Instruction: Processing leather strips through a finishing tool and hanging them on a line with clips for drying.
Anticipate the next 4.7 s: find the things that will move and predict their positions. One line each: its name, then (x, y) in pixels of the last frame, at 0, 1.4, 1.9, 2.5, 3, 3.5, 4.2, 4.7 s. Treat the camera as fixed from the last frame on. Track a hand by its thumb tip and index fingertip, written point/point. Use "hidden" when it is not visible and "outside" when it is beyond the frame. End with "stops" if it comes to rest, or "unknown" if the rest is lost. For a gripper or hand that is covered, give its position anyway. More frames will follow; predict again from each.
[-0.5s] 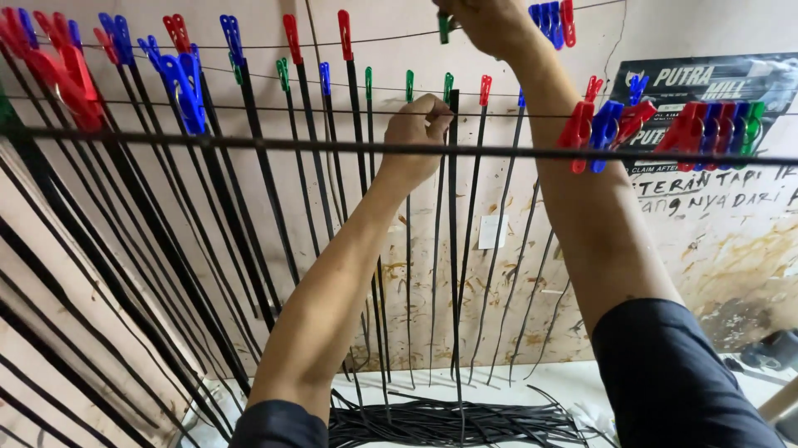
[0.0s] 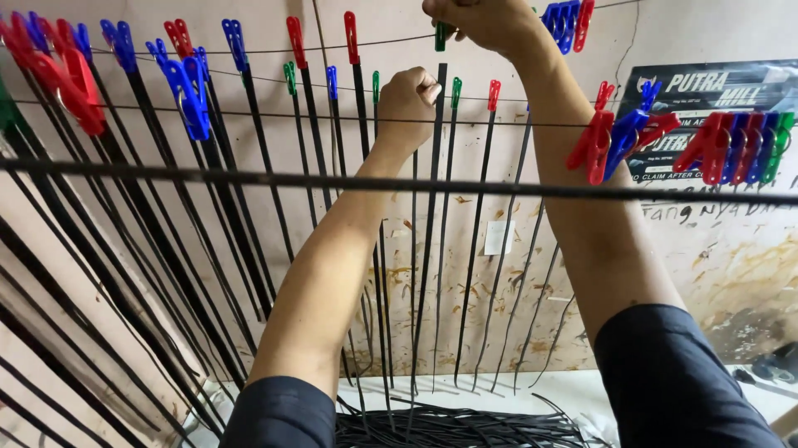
long black leather strip: (426, 246) (426, 239) (414, 234) (415, 210) (415, 210) hidden hidden hidden
left hand: (432, 88)/(434, 100) (422, 150)/(415, 126) (417, 175)/(411, 144) (430, 259)/(424, 213) outside/(434, 429) outside outside outside

